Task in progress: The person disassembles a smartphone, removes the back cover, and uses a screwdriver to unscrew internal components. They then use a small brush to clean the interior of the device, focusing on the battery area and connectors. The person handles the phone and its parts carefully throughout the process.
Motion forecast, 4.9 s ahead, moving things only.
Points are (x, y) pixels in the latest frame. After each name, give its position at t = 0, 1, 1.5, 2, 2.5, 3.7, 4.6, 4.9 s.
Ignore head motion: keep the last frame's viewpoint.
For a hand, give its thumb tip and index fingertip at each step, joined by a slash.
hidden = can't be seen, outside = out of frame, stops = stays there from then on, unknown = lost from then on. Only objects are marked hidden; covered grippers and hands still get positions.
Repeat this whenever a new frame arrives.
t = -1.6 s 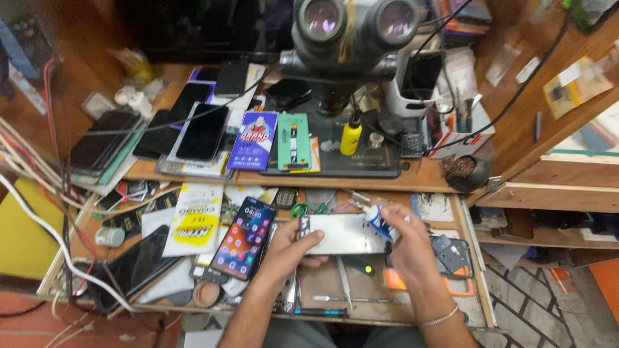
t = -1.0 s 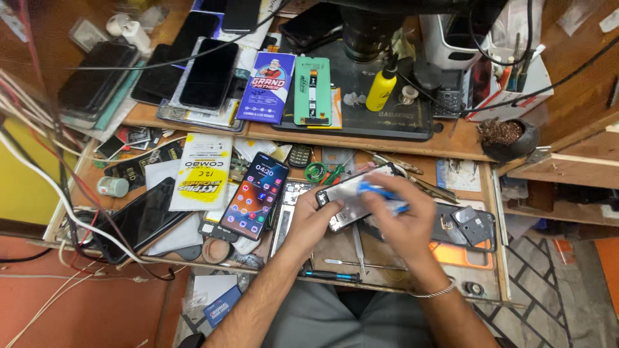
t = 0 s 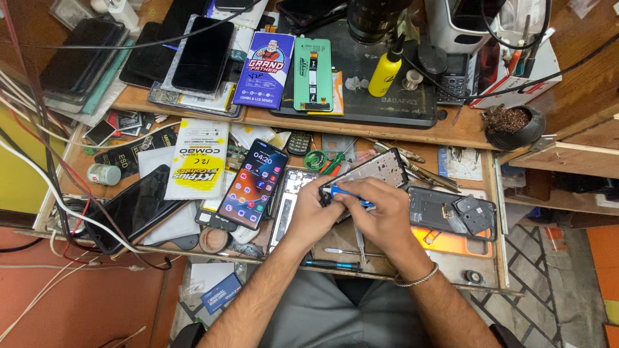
blue and white glue tube: (350, 196) (355, 194) (356, 192) (360, 190) (364, 188) (374, 184) (382, 180) (384, 179)
right hand: (341, 195)/(342, 185) (344, 189)/(346, 181) (347, 188)/(349, 180) (351, 186)/(352, 179) (354, 183)/(355, 176) (366, 177)/(366, 171) (371, 173)/(374, 167) (374, 172)/(377, 166)

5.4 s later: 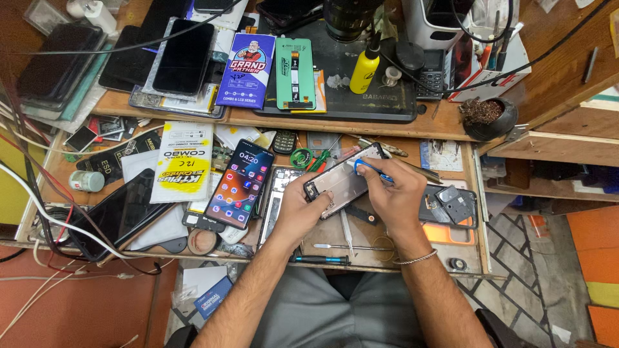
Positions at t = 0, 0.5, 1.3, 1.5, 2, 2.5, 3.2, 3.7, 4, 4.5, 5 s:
blue and white glue tube: (372, 171) (377, 169) (386, 164) (388, 163) (393, 159) (398, 157) (405, 157) (406, 156) (406, 157) (426, 155) (416, 141)
left hand: (331, 195)/(331, 181) (330, 195)/(330, 180) (332, 195)/(331, 182) (331, 196)/(332, 182) (331, 194)/(332, 182) (332, 195)/(333, 183) (332, 196)/(332, 182) (332, 195)/(332, 183) (331, 195)/(331, 181) (328, 194)/(327, 178) (339, 217)/(336, 164)
right hand: (363, 164)/(367, 159) (366, 162)/(370, 157) (377, 157)/(381, 152) (380, 156)/(384, 151) (384, 153)/(389, 149) (389, 151)/(394, 146) (396, 148)/(401, 143) (396, 148)/(402, 144) (397, 148)/(403, 143) (431, 142)/(428, 136) (427, 128)/(419, 124)

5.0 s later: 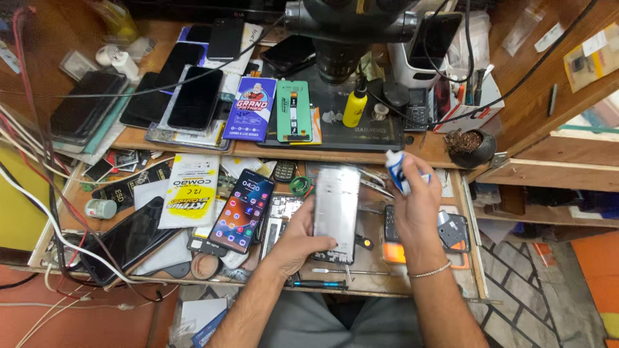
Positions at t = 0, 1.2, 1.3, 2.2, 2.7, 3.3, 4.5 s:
silver and black phone frame: (336, 214) (292, 194) (295, 198) (282, 210) (320, 184) (312, 186) (329, 195)
blue and white glue tube: (402, 172) hidden hidden hidden (351, 205) stops
replacement phone screen with green backing and black printed front: (293, 111) (288, 104) (291, 105) (345, 178) (375, 183) (365, 210) (342, 192)
left hand: (333, 243)/(330, 194) (278, 201)/(288, 173) (280, 202)/(293, 174) (236, 201)/(291, 182) (300, 168)/(319, 164) (291, 169)/(317, 156) (321, 176)/(335, 170)
right hand: (411, 160)/(404, 156) (280, 136)/(302, 90) (284, 135)/(304, 89) (371, 171)/(335, 168) (368, 210)/(397, 153) (368, 245)/(380, 185) (344, 213)/(351, 179)

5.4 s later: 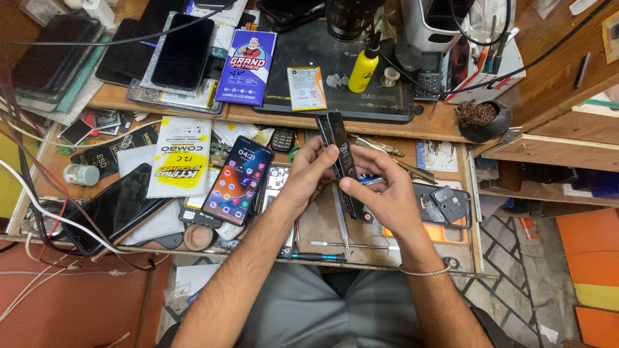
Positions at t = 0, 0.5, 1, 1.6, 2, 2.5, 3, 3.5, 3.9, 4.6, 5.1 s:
silver and black phone frame: (335, 164) (335, 167) (346, 148) (348, 147) (344, 147) (321, 141) (345, 139) (337, 144) (295, 128) (310, 139) (341, 169)
replacement phone screen with green backing and black printed front: (345, 162) (342, 164) (358, 145) (353, 145) (348, 146) (322, 139) (345, 139) (337, 144) (295, 128) (310, 139) (341, 169)
left hand: (333, 148)/(341, 144) (335, 148)/(337, 141) (360, 132)/(337, 121) (355, 142)/(345, 121) (350, 143)/(340, 122) (313, 126)/(323, 112) (335, 151)/(335, 113) (323, 127)/(325, 117) (277, 114)/(279, 104) (305, 132)/(294, 116) (330, 162)/(323, 144)
right hand: (344, 184)/(353, 147) (345, 185)/(347, 150) (364, 162)/(357, 137) (357, 163)/(354, 139) (355, 166)/(351, 141) (338, 199)/(345, 153) (370, 168)/(365, 153) (362, 167)/(363, 153) (418, 147)/(418, 139) (381, 219)/(382, 217) (326, 273)/(332, 262)

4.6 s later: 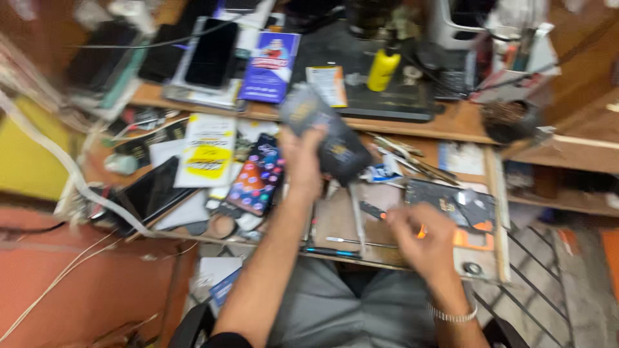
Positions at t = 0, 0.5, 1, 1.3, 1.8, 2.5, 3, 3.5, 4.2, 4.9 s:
silver and black phone frame: (325, 135) (354, 164) (283, 167) (262, 172) (279, 180) (357, 161) (355, 156) (358, 162) (354, 156) (346, 143)
replacement phone screen with green backing and black printed front: (325, 135) (354, 164) (283, 167) (262, 172) (279, 180) (357, 161) (355, 156) (358, 162) (354, 156) (346, 143)
small white wipe: hidden hidden hidden hidden hidden (396, 129) (347, 124) (399, 114) (387, 104) (381, 138)
left hand: (319, 128)/(310, 112) (343, 157)/(337, 140) (272, 163)/(260, 143) (243, 164)/(236, 148) (256, 163)/(262, 151) (350, 132)/(358, 129) (352, 143)/(357, 138) (356, 141)/(361, 138) (347, 139)/(352, 131) (330, 131)/(333, 118)
right hand: (394, 216)/(395, 214) (337, 266)/(344, 256) (366, 196)/(365, 192) (293, 138)/(282, 123) (300, 133)/(290, 122) (402, 121)/(404, 124) (353, 141)/(346, 124) (397, 128)/(393, 114) (393, 116)/(385, 95) (388, 164)/(379, 136)

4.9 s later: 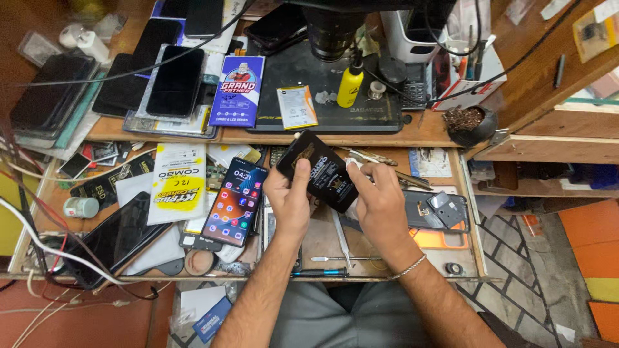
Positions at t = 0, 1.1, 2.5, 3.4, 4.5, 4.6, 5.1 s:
silver and black phone frame: (319, 172) (364, 194) (313, 184) (288, 168) (358, 180) (350, 181) (332, 174)
replacement phone screen with green backing and black printed front: (319, 172) (364, 194) (313, 184) (288, 168) hidden hidden hidden
small white wipe: (352, 164) (394, 144) (343, 166) (345, 196) hidden hidden (360, 166)
left hand: (303, 163)/(305, 149) (345, 207)/(352, 169) (301, 160)/(306, 152) (266, 151)/(270, 138) (327, 167)/(341, 159) (344, 178)/(352, 172) (328, 178)/(333, 162)
right hand: (363, 189)/(350, 164) (395, 159)/(395, 145) (348, 191)/(331, 169) (348, 193)/(353, 184) (378, 194)/(384, 158) (370, 194)/(376, 160) (345, 224)/(351, 208)

